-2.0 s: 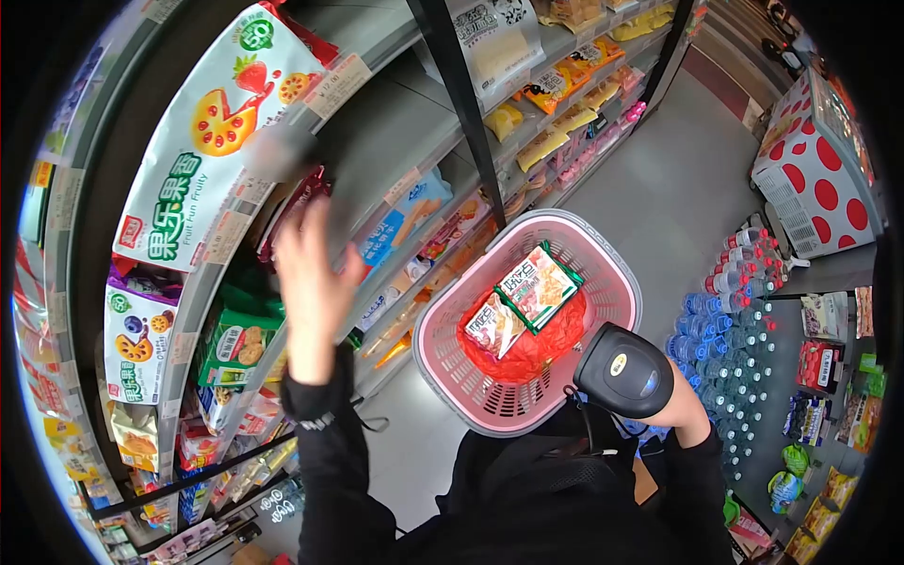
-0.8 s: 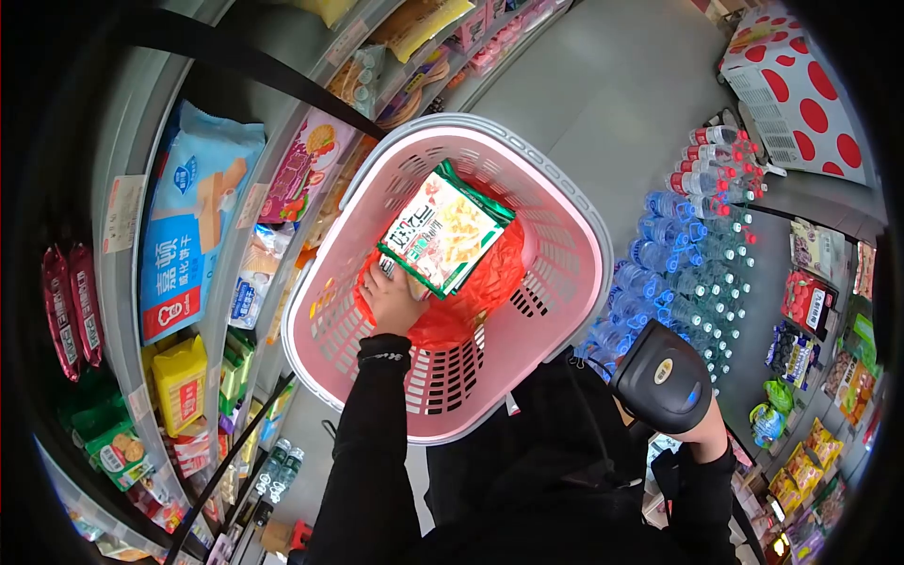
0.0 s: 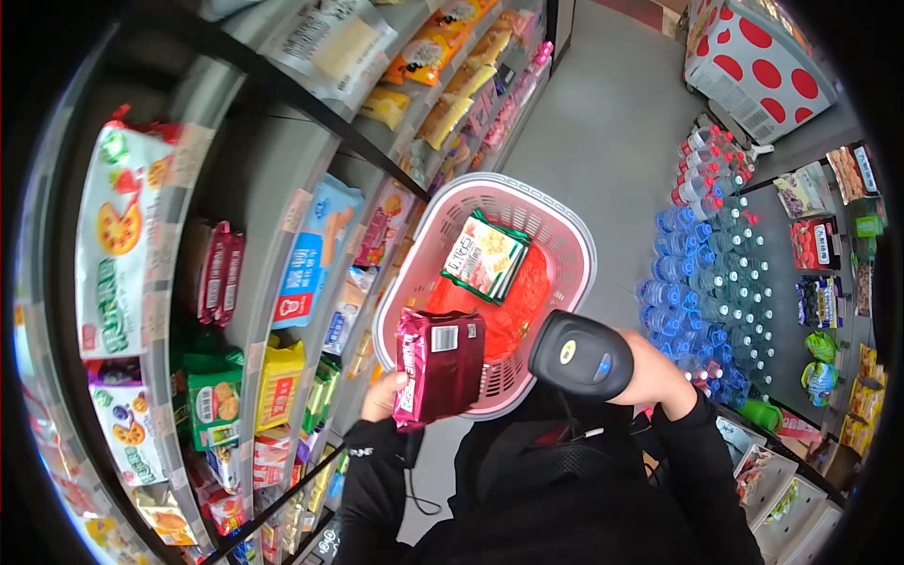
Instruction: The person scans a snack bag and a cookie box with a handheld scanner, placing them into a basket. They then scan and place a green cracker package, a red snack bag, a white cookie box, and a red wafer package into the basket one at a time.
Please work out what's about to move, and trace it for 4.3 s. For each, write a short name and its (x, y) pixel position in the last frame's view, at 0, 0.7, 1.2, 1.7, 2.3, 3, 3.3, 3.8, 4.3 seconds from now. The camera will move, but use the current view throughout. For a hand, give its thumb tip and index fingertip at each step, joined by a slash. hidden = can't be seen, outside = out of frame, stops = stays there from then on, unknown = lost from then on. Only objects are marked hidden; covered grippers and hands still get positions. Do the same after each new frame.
black handheld barcode scanner: (581, 356) (457, 452) (439, 464) (348, 432) (255, 292) (262, 282) (349, 268) (698, 330) (665, 326)
maroon cracker packet: (439, 366) (380, 426) (376, 426) (275, 353) (229, 281) (233, 282) (229, 287) stops
left hand: (405, 375)/(429, 345) (369, 477)/(380, 401) (359, 481)/(371, 402) (313, 411)/(230, 366) (240, 310)/(183, 270) (235, 296)/(193, 267) (236, 315)/(187, 287) (377, 394)/(362, 375) (465, 335)/(458, 316)
right hand: (585, 389)/(577, 343) (474, 489)/(448, 446) (458, 502)/(428, 457) (381, 473)/(322, 416) (286, 318)/(243, 286) (290, 312)/(249, 265) (379, 328)/(325, 227) (666, 377)/(686, 322) (648, 354)/(659, 329)

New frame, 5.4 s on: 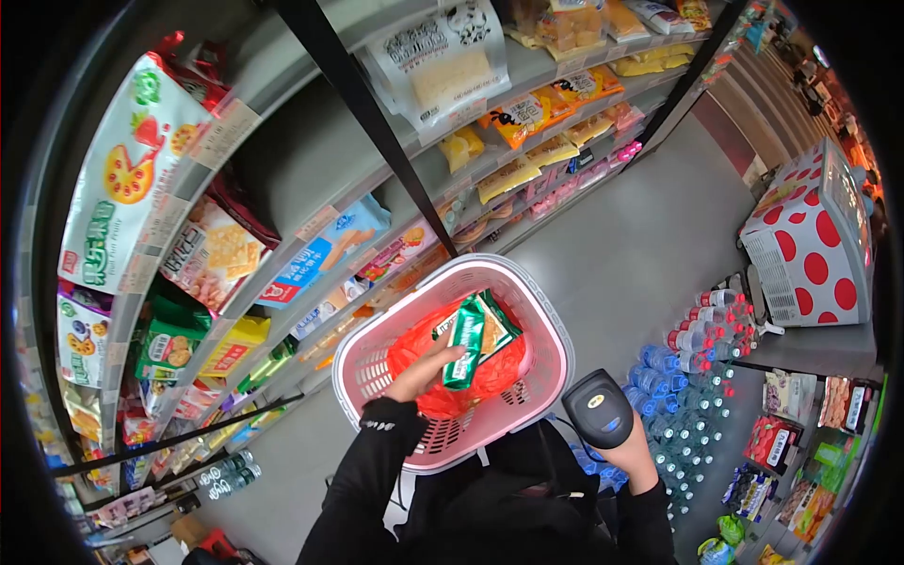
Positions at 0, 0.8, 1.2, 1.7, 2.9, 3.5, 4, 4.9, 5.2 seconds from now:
black handheld barcode scanner: (599, 410) (430, 495) (417, 517) (406, 522) (592, 437) (622, 403) (617, 407) (627, 416) (627, 414)
green cracker packet: (465, 343) (290, 521) (279, 529) (272, 533) (247, 250) (291, 168) (293, 161) stops
left hand: (463, 349)/(464, 329) (326, 451)/(362, 423) (307, 466)/(352, 423) (304, 488)/(335, 425) (279, 256)/(287, 168) (303, 203)/(308, 115) (313, 202)/(332, 162) (299, 165)/(308, 134) (300, 171)/(313, 135)
right hand: (587, 432)/(599, 399) (435, 528)/(425, 485) (415, 547)/(411, 512) (397, 549)/(396, 514) (563, 474)/(575, 444) (595, 443)/(600, 405) (590, 444)/(597, 413) (595, 453)/(607, 423) (598, 449)/(609, 420)

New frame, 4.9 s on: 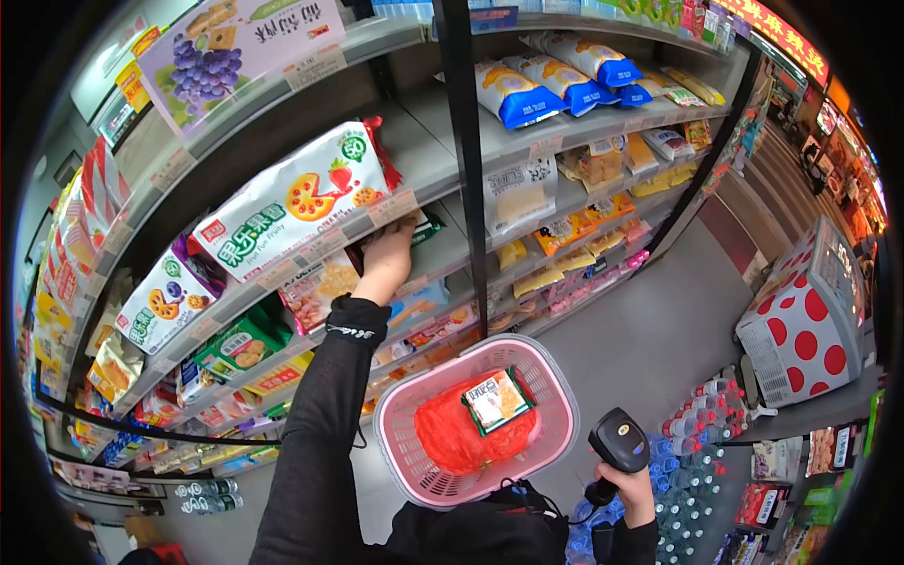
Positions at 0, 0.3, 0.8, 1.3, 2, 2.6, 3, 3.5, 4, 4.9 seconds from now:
black handheld barcode scanner: (620, 441) (620, 440) (613, 445) (637, 472) (561, 447) (485, 475) (449, 520) (440, 531) (505, 497) (611, 438)
green cracker packet: (496, 400) (496, 400) (496, 400) (502, 391) (464, 427) (410, 437) (380, 465) (372, 467) (439, 461) (441, 233)
left hand: (402, 239)/(411, 217) (403, 244)/(416, 219) (493, 420)/(498, 401) (509, 422)/(504, 375) (442, 417)/(459, 419) (398, 474)/(402, 398) (366, 501)/(376, 419) (357, 506)/(369, 425) (433, 487)/(448, 417) (432, 263)/(435, 196)
right hand: (597, 469)/(606, 448) (599, 466)/(607, 445) (594, 472)/(606, 446) (618, 494)/(625, 476) (560, 475)/(559, 440) (472, 511)/(474, 469) (432, 552)/(436, 513) (422, 564)/(425, 523) (485, 532)/(493, 477) (595, 477)/(595, 434)

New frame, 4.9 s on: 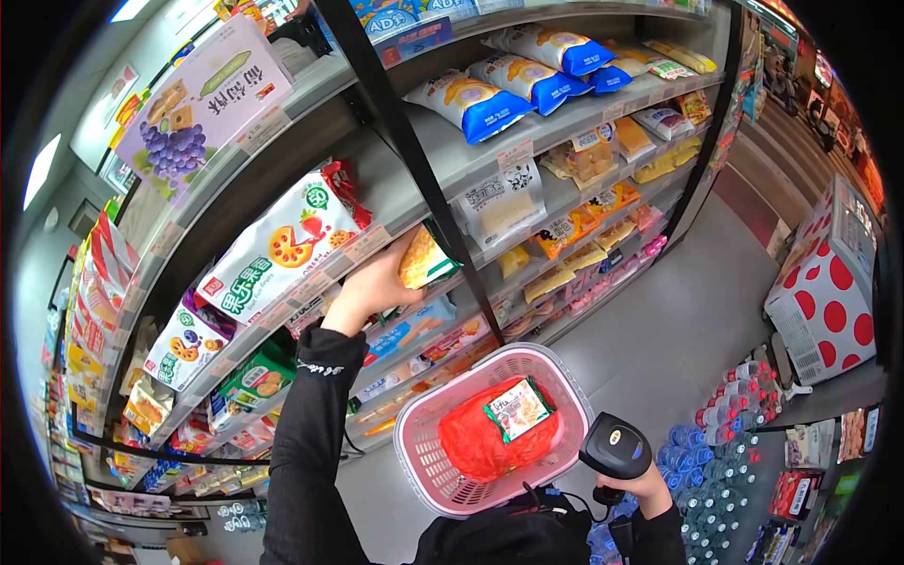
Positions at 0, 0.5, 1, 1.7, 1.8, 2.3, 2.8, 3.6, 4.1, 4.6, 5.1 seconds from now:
black handheld barcode scanner: (616, 448) (619, 448) (627, 448) (664, 461) (668, 469) (665, 471) (569, 473) (470, 512) (469, 514) (511, 497) (539, 473)
green cracker packet: (422, 258) (407, 248) (406, 249) (395, 257) stops
green cracker packet: (518, 408) (518, 408) (518, 408) (527, 401) (527, 400) (524, 404) (487, 442) (401, 477) (403, 475) (424, 452) (446, 428)
left hand: (417, 289)/(413, 223) (408, 258)/(389, 237) (401, 267)/(397, 231) (529, 430)/(526, 391) (534, 429)/(530, 386) (527, 426)/(521, 384) (469, 444)/(490, 434) (385, 509)/(402, 428) (389, 510)/(401, 424) (426, 501)/(400, 406) (440, 476)/(447, 424)
right hand: (599, 488)/(600, 444) (603, 484)/(608, 446) (610, 484)/(614, 445) (643, 486)/(655, 458) (647, 491)/(659, 466) (642, 494)/(651, 472) (562, 501)/(567, 466) (458, 542)/(456, 515) (456, 544)/(452, 525) (498, 533)/(496, 495) (533, 514)/(528, 467)

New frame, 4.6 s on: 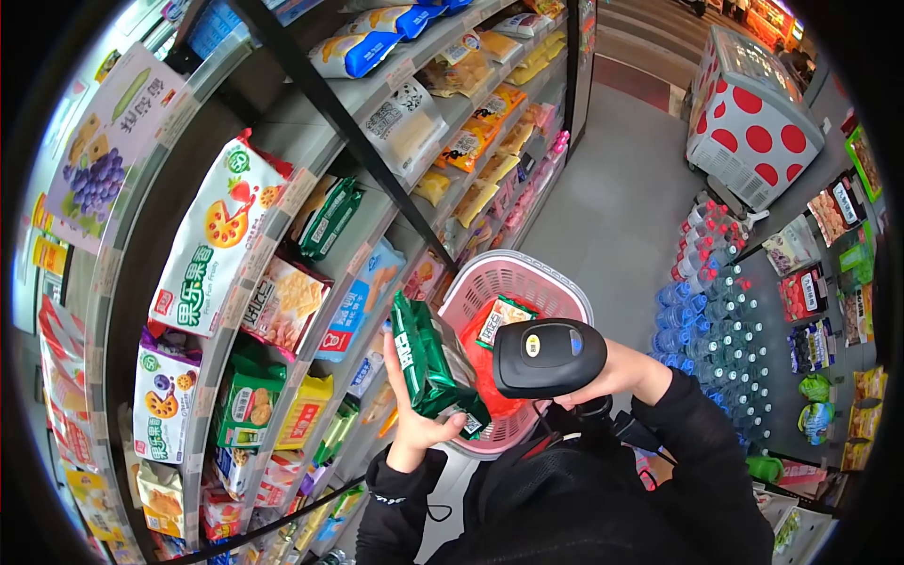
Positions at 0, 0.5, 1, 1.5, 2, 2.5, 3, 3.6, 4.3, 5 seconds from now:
black handheld barcode scanner: (548, 357) (560, 314) (570, 313) (614, 310) (620, 291) (609, 292) (614, 297) (621, 298) (627, 299) (682, 338)
green cracker packet: (436, 367) (448, 339) (463, 332) (336, 230) (342, 196) (329, 185) (329, 193) (320, 203) (310, 211) (310, 211)
left hand: (467, 416)/(391, 336) (466, 390)/(445, 341) (482, 385)/(421, 302) (360, 266)/(335, 202) (343, 228)/(320, 179) (333, 205)/(320, 194) (316, 202)/(303, 209) (324, 220)/(294, 214) (423, 312)/(416, 275) (518, 348)/(495, 315)
right hand: (560, 403)/(533, 365) (581, 358)/(546, 314) (585, 360)/(552, 301) (617, 356)/(600, 321) (623, 330)/(607, 302) (616, 331)/(595, 295) (621, 337)/(602, 301) (624, 335)/(609, 299) (631, 337)/(615, 301) (674, 367)/(671, 345)

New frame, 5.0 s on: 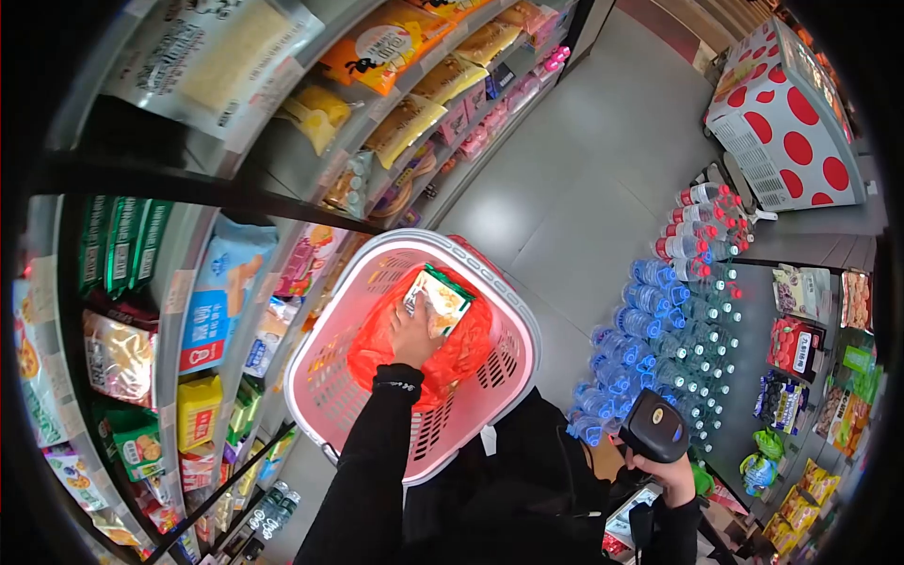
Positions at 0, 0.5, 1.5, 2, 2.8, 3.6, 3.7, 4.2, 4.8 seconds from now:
black handheld barcode scanner: (655, 427) (659, 417) (404, 525) outside outside (454, 540) (494, 507) (631, 399) (643, 366)
green cracker packet: (435, 301) (437, 297) (300, 500) outside outside (179, 512) (100, 433) (79, 314) (84, 288)
left hand: (442, 343)/(417, 295) (450, 329)/(424, 279) (297, 513)/(318, 442) outside/(263, 507) outside (258, 494)/(158, 453) (187, 423)/(84, 380) (164, 323)/(75, 266) (136, 270)/(87, 230)
right hand: (630, 469)/(638, 424) (641, 448)/(639, 416) outside/(390, 522) outside outside outside/(429, 523) (482, 546)/(470, 498) (604, 453)/(606, 418) (621, 420)/(623, 387)

